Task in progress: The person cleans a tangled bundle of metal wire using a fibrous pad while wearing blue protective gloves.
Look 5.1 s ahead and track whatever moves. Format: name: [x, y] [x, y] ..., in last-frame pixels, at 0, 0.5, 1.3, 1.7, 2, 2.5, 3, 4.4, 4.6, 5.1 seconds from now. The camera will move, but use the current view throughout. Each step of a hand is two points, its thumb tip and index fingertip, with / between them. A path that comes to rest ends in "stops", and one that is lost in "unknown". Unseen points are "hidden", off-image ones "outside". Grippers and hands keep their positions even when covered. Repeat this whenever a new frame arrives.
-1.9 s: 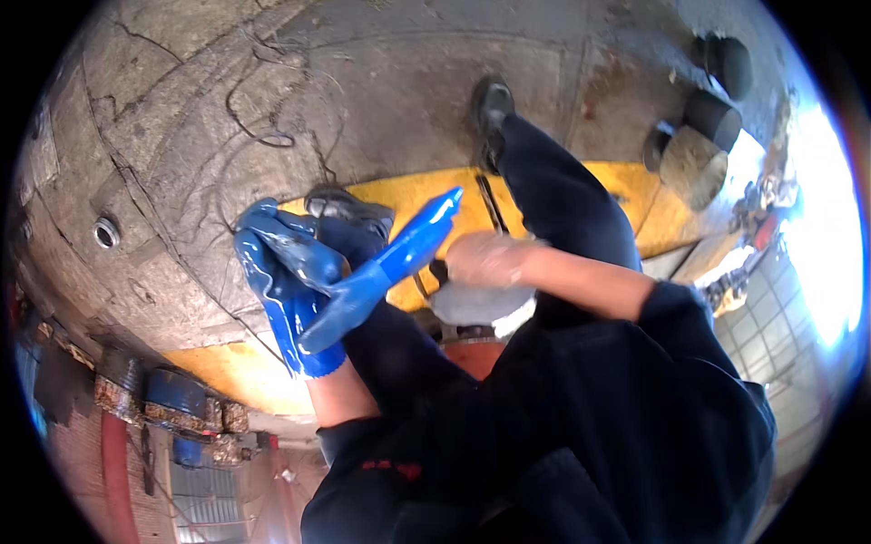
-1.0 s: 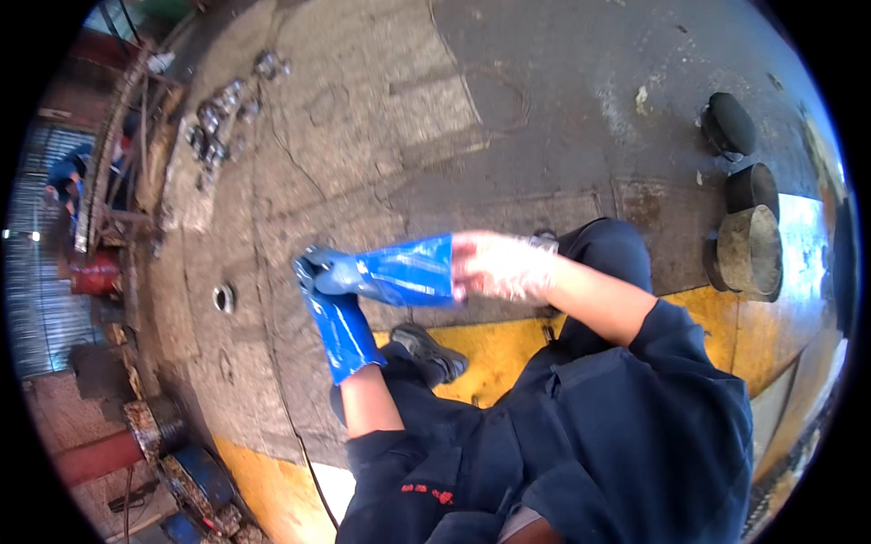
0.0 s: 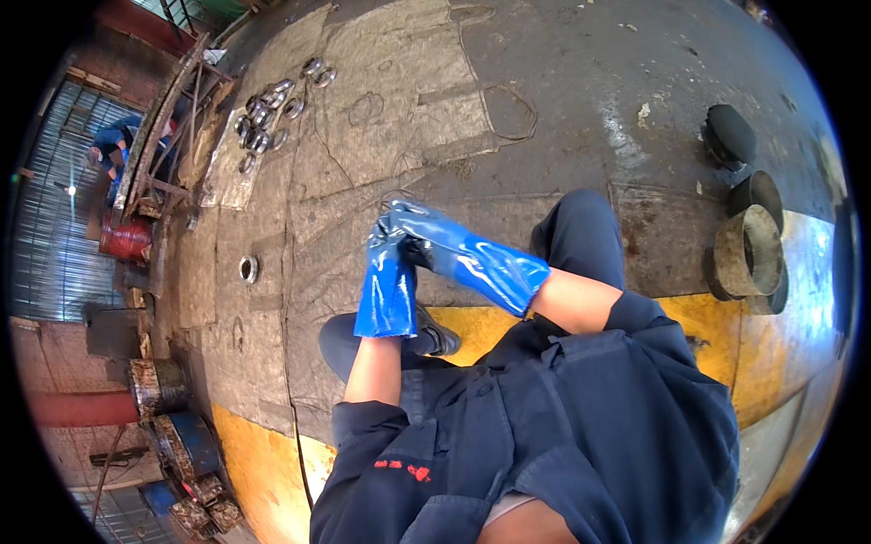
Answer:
grey fibrous pad: hidden hidden hidden [691, 351] [691, 351] [691, 351] [681, 357] [690, 293] [743, 285] [491, 107]
tangled bundle of metal wire: [397, 201] [427, 221] [443, 228] [392, 188] [392, 195] [393, 203] [373, 197] [399, 221] [430, 222] [374, 224]
left hand: [407, 222]/[409, 213] [421, 235]/[429, 235] [448, 261]/[453, 253] [384, 173]/[367, 152] [384, 140]/[393, 140] [329, 154]/[334, 152] [349, 153]/[355, 157] [372, 186]/[374, 185] [394, 199]/[399, 195] [351, 216]/[377, 207]
right hand: [395, 217]/[388, 219] [450, 191]/[449, 218] [439, 175]/[429, 187] [388, 191]/[385, 186] [416, 179]/[418, 169] [706, 356]/[696, 360] [652, 383]/[664, 398] [672, 307]/[673, 305] [724, 287]/[722, 278] [517, 103]/[505, 104]

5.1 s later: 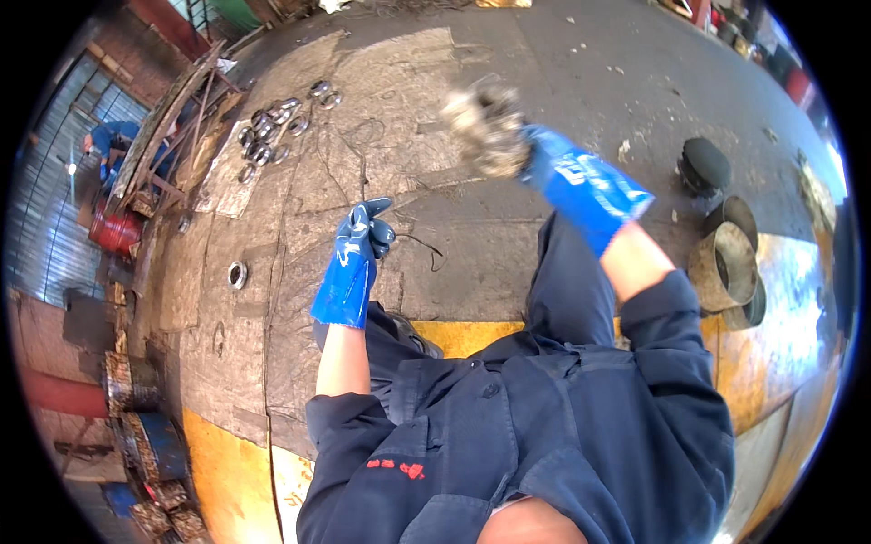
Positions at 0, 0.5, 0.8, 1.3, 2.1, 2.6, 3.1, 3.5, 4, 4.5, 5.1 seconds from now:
grey fibrous pad: [487, 128] [433, 179] [419, 205] [433, 205] [434, 154] [468, 162] [378, 203] [400, 205] [431, 154] [493, 121] [385, 220]
tangled bundle of metal wire: [381, 218] [397, 220] [418, 236] [438, 226] [424, 207] [358, 219] [382, 228] [400, 230] [410, 215] [377, 219] [402, 244]
left hand: [363, 207]/[385, 204] [396, 228]/[406, 227] [412, 259]/[419, 247] [433, 220]/[444, 234] [400, 235]/[409, 247] [350, 234]/[365, 235] [375, 244]/[391, 249] [392, 235]/[405, 249] [391, 239]/[405, 260] [364, 228]/[380, 232] [400, 225]/[400, 221]
right hand: [508, 126]/[498, 127] [435, 168]/[428, 170] [435, 197]/[421, 199] [439, 190]/[434, 192] [441, 132]/[452, 129] [483, 139]/[471, 148] [390, 173]/[382, 183] [400, 177]/[400, 177] [422, 137]/[432, 131] [493, 101]/[485, 110] [371, 217]/[373, 213]

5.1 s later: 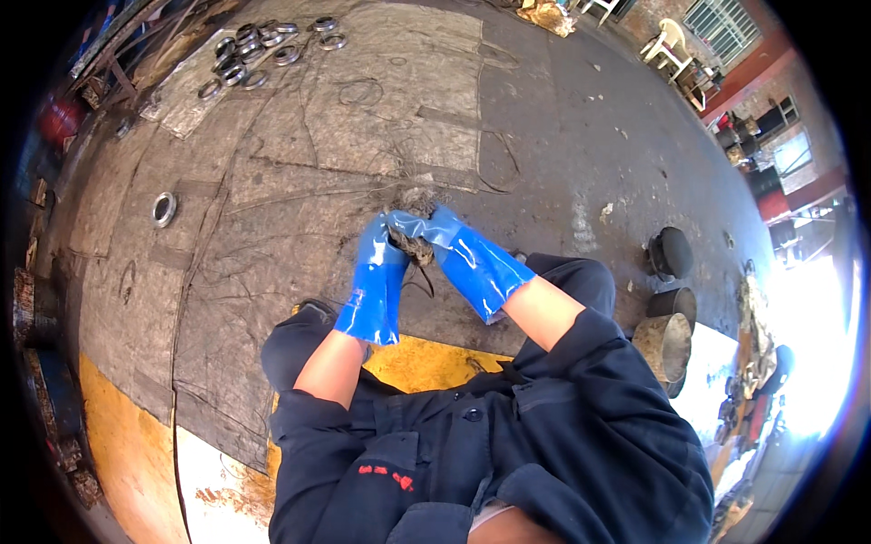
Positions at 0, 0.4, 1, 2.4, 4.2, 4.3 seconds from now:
grey fibrous pad: [414, 228] [431, 224] [411, 228] [510, 236] [487, 206] [487, 202]
tangled bundle of metal wire: [412, 256] [428, 254] [400, 214] [331, 235] [360, 241] [359, 242]
left hand: [411, 229]/[411, 224] [429, 249]/[421, 233] [397, 203]/[409, 207] [217, 211]/[244, 217] [164, 258]/[184, 301] [161, 264]/[180, 306]
right hand: [392, 215]/[389, 207] [417, 203]/[412, 207] [389, 205]/[389, 195] [517, 209]/[513, 208] [491, 226]/[496, 217] [496, 223]/[501, 214]

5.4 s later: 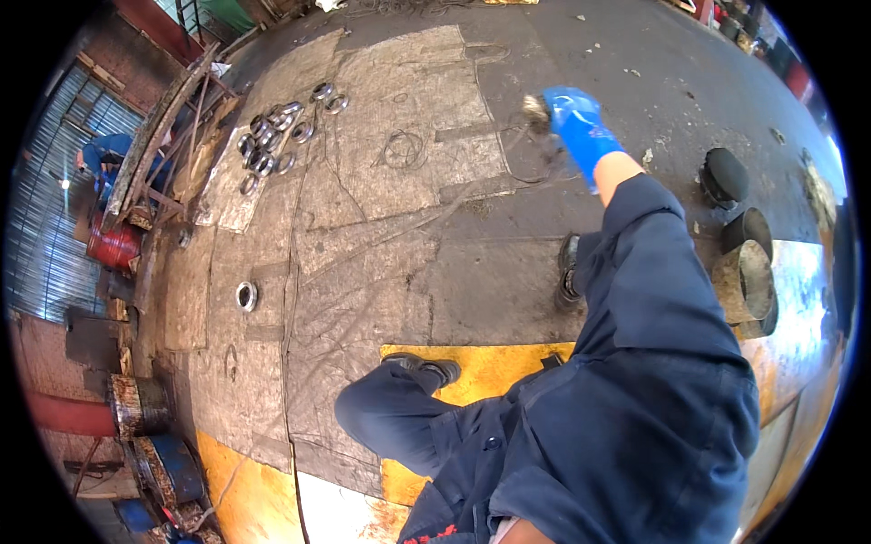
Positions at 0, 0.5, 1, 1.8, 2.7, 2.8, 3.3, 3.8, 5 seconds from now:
grey fibrous pad: [538, 114] [464, 138] [418, 222] [418, 276] [413, 255] [439, 245] [493, 250] [380, 302] [480, 218]
tangled bundle of metal wire: [374, 242] [340, 254] [385, 233] [388, 264] [384, 277] [394, 275] [347, 278] [342, 286] [398, 237]
left hand: [171, 439]/[178, 434] [167, 383]/[177, 371] [329, 288]/[351, 287] [373, 255]/[394, 248] [342, 252]/[343, 261] [334, 252]/[337, 263] [286, 279]/[291, 298] [295, 275]/[302, 296] [353, 262]/[358, 262]
right hand: [545, 118]/[546, 107] [482, 147]/[486, 138] [430, 237]/[439, 221] [433, 279]/[424, 253] [411, 242]/[419, 230] [432, 238]/[440, 227] [482, 236]/[483, 226] [370, 302]/[368, 289] [469, 194]/[475, 189]

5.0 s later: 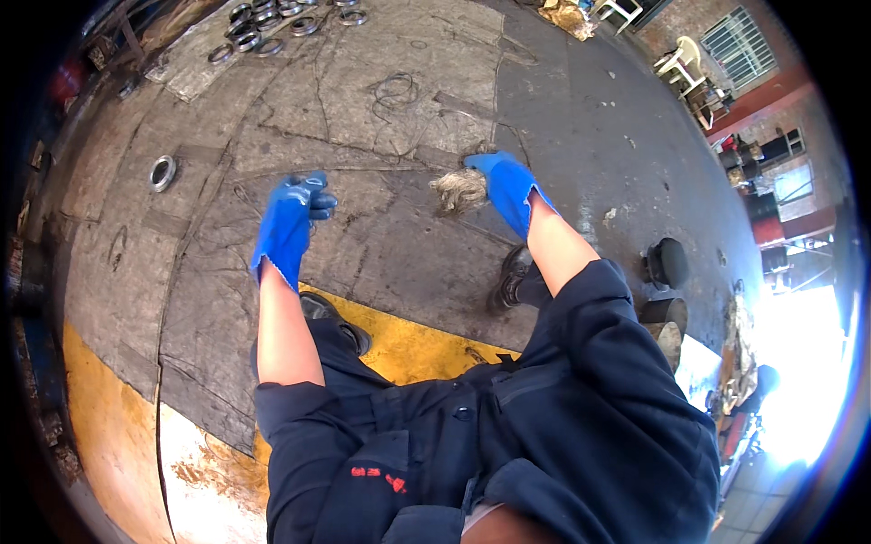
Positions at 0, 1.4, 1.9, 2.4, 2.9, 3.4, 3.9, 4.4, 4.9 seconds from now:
grey fibrous pad: [460, 189] [482, 230] [417, 198] [394, 200] [365, 204] [444, 160] [469, 140] [528, 142] [527, 149]
tangled bundle of metal wire: [374, 170] [388, 187] [387, 192] [375, 192] [354, 208] [379, 201] [389, 170] [380, 128] [349, 185]
left hand: [320, 176]/[320, 178] [388, 182]/[393, 186] [398, 188]/[401, 188] [390, 194]/[386, 195] [348, 210]/[348, 212] [328, 228]/[320, 227] [282, 213]/[262, 230] [41, 222]/[41, 231] unknown
right hand: [464, 161]/[466, 160] [484, 199]/[479, 190] [424, 169]/[417, 160] [389, 222]/[382, 178] [365, 218]/[362, 202] [461, 168]/[453, 160] [490, 159]/[481, 142] [537, 150]/[533, 136] [530, 160]/[528, 148]

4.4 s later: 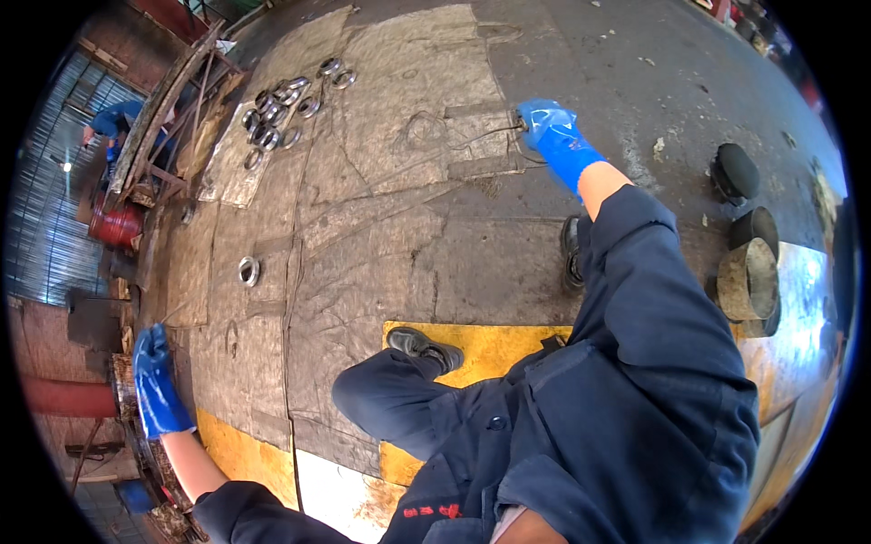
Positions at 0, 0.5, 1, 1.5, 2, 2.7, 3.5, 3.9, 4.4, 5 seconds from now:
grey fibrous pad: [521, 125] [533, 128] [483, 164] [455, 193] [445, 217] [447, 195] [497, 150] [516, 144] [488, 163] [473, 187]
tangled bundle of metal wire: [367, 190] [366, 240] [355, 213] [415, 191] [437, 200] [428, 209] [397, 191] [411, 194] [416, 190] [454, 230]
left hand: [162, 329]/[164, 334] [167, 404]/[160, 406] [179, 261]/[180, 257] [378, 208]/[362, 174] [437, 226]/[427, 195] [411, 210]/[407, 207] [359, 226]/[361, 230] [354, 243]/[357, 247] [422, 231]/[410, 224] [461, 205]/[454, 182]
right hand: [532, 129]/[525, 117] [540, 138]/[536, 127] [487, 161]/[499, 142] [456, 195]/[460, 179] [453, 226]/[441, 204] [441, 170]/[440, 171] [509, 143]/[508, 127] [525, 128]/[520, 124] [500, 156]/[489, 147] [476, 164]/[466, 165]

